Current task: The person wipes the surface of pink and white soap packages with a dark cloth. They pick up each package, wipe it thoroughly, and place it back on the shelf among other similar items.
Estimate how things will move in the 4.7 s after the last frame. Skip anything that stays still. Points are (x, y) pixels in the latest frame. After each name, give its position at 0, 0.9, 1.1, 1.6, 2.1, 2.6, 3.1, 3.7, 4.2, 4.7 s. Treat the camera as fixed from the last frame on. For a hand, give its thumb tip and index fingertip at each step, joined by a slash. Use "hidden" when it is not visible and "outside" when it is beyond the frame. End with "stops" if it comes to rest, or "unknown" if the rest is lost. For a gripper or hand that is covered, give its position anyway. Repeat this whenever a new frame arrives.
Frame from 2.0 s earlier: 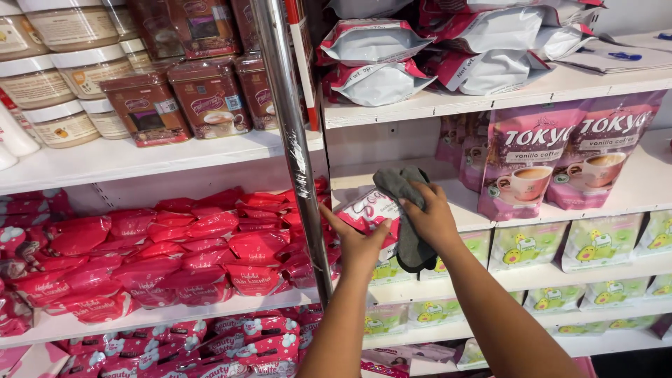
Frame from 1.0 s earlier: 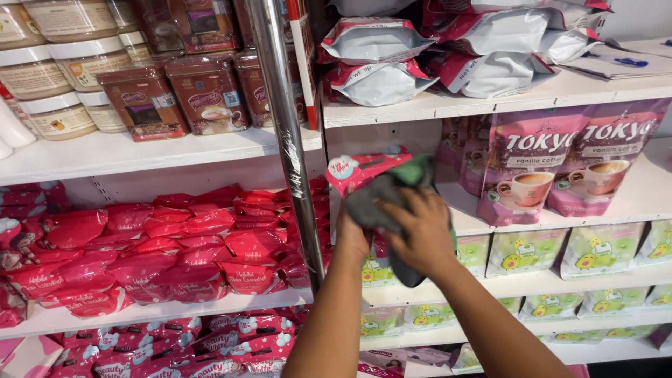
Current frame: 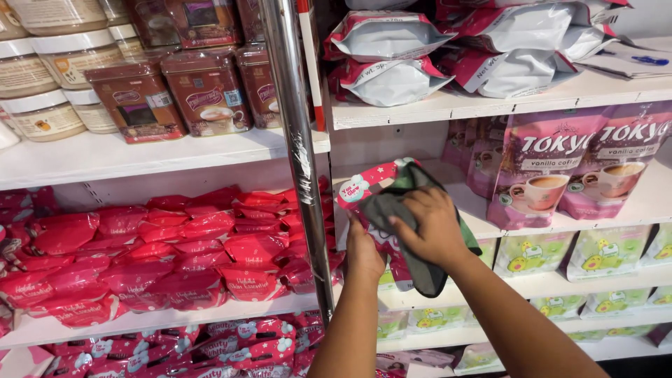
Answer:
pink and white soap pouch: (380, 210) (386, 230) (386, 224) (389, 210) (357, 200) (362, 201) (360, 202) (384, 202) (411, 209) (382, 199)
dark gray cloth: (412, 226) (406, 201) (416, 199) (425, 178) (400, 216) (415, 204) (396, 242) (437, 238) (445, 217) (406, 235)
left hand: (347, 210)/(370, 200) (344, 210)/(364, 200) (340, 209)/(358, 200) (405, 226)/(392, 205) (354, 195)/(349, 197) (364, 200)/(348, 198) (359, 203)/(345, 199) (351, 202)/(370, 198) (389, 188)/(393, 186) (364, 197)/(384, 197)
right hand: (394, 222)/(403, 204) (385, 191)/(404, 165) (410, 186)/(428, 160) (423, 166)/(436, 142) (403, 214)/(424, 190) (423, 189)/(433, 180) (393, 249)/(412, 217) (463, 208)/(456, 192) (414, 246)/(450, 197) (401, 244)/(393, 208)

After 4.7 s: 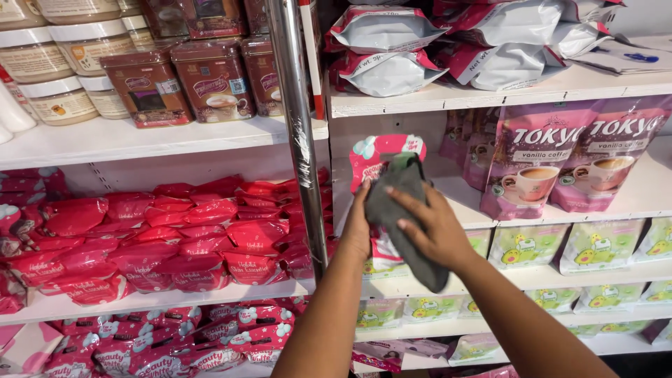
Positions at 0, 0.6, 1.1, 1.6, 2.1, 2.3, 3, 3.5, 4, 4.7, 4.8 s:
pink and white soap pouch: (382, 184) (405, 241) (387, 234) (367, 225) (323, 218) (258, 206) outside outside outside outside outside
dark gray cloth: (404, 218) (400, 207) (411, 189) (428, 168) (422, 175) stops
left hand: (365, 182)/(385, 183) (368, 194)/(389, 190) (356, 190)/(371, 194) (332, 193)/(342, 185) (279, 190)/(299, 183) (195, 179)/(231, 169) outside outside outside outside outside
right hand: (399, 225)/(392, 189) (382, 195)/(375, 157) (391, 185)/(388, 145) (419, 164)/(437, 132) (376, 214)/(387, 195) (300, 285)/(322, 197) outside (9, 229)/(38, 191) outside outside outside

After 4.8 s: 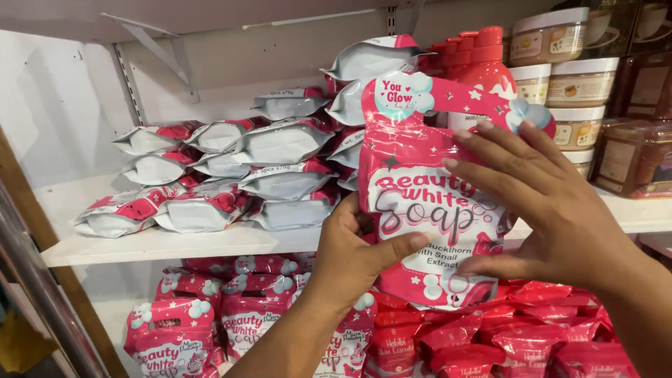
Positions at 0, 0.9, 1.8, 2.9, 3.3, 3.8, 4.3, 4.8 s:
pink and white soap pouch: (441, 194) (357, 351) (170, 231) (204, 119) (216, 129) (235, 119) (228, 123) (211, 125)
left hand: (423, 238)/(400, 195) (377, 344)/(316, 256) (186, 238)/(35, 199) (194, 129)/(178, 104) (211, 118)/(204, 117) (233, 108)/(205, 109) (229, 134)/(211, 121) (217, 142)/(198, 123)
right hand: (461, 270)/(455, 161) outside/(304, 244) (284, 201)/(282, 148) (228, 103)/(248, 98) (226, 116)/(253, 109) (270, 134)/(257, 101) (279, 143)/(263, 107) (275, 139)/(257, 118)

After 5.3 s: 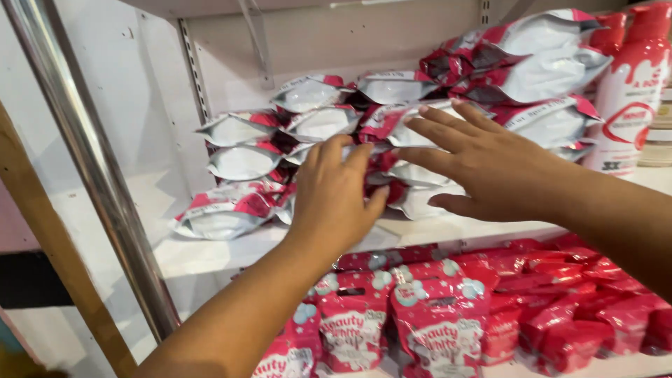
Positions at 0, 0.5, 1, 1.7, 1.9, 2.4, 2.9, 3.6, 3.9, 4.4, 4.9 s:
left hand: (385, 192)/(366, 144) (631, 310)/(608, 239) outside outside outside outside outside outside outside outside outside
right hand: (433, 203)/(396, 152) outside/(652, 213) outside outside outside outside outside outside outside outside outside

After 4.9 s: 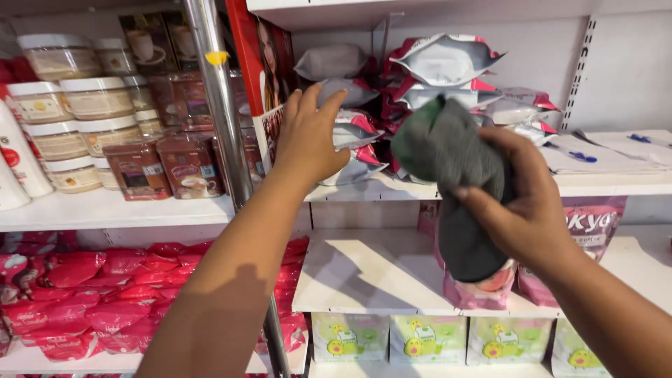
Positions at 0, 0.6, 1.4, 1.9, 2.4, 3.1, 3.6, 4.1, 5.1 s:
dark gray cloth: (460, 178) (411, 127) (406, 123) (390, 124) (395, 126) (314, 145) (293, 136) (309, 133) (349, 209)
pink and white soap pouch: (352, 130) (346, 119) (338, 102) (331, 107) (327, 122) (275, 132) (270, 123) (283, 138) (304, 208)
left hand: (345, 153)/(343, 91) (343, 156)/(348, 111) (343, 150)/(339, 114) (330, 111)/(333, 103) (335, 146)/(340, 129) (323, 178)/(250, 127) (293, 184)/(302, 140) (270, 126)/(293, 117) (287, 206)/(284, 167)
right hand: (459, 196)/(473, 140) (403, 117)/(418, 73) (399, 120)/(410, 76) (386, 135)/(389, 78) (381, 115)/(400, 68) (301, 184)/(290, 139) (284, 166)/(274, 121) (303, 136)/(313, 95) (338, 188)/(380, 134)

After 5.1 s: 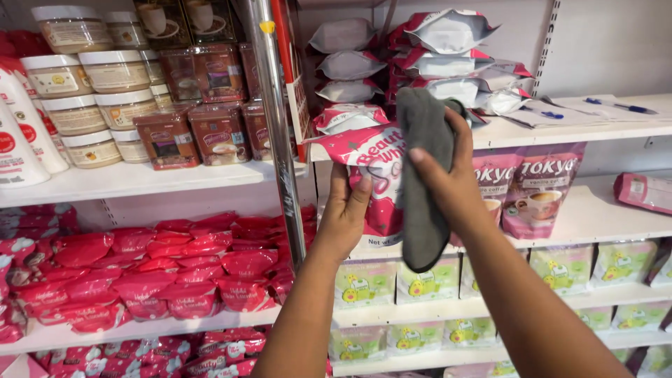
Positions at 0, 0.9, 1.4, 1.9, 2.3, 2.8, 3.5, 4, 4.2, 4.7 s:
dark gray cloth: (425, 176) (464, 242) (352, 273) (348, 264) (339, 236) (324, 261) (298, 269) (314, 246) (281, 284) (302, 266)
pink and white soap pouch: (373, 181) (400, 253) (310, 246) (294, 275) (285, 267) (261, 250) (253, 234) (289, 268) (271, 240) (259, 256)
left hand: (366, 178)/(349, 145) (392, 243)/(387, 221) (314, 250)/(323, 233) (260, 245)/(273, 236) (251, 242)/(267, 236) (216, 228)/(228, 222) (240, 274)/(248, 234) (244, 247)/(289, 220) (240, 249)/(288, 233) (217, 240)/(260, 223)
right hand: (413, 159)/(445, 109) (456, 210)/(474, 182) (334, 274)/(348, 230) (332, 238)/(331, 212) (330, 208)/(342, 189) (307, 253)/(325, 205) (287, 258)/(306, 214) (294, 238)/(307, 204) (269, 281)/(278, 234) (292, 252)/(295, 226)

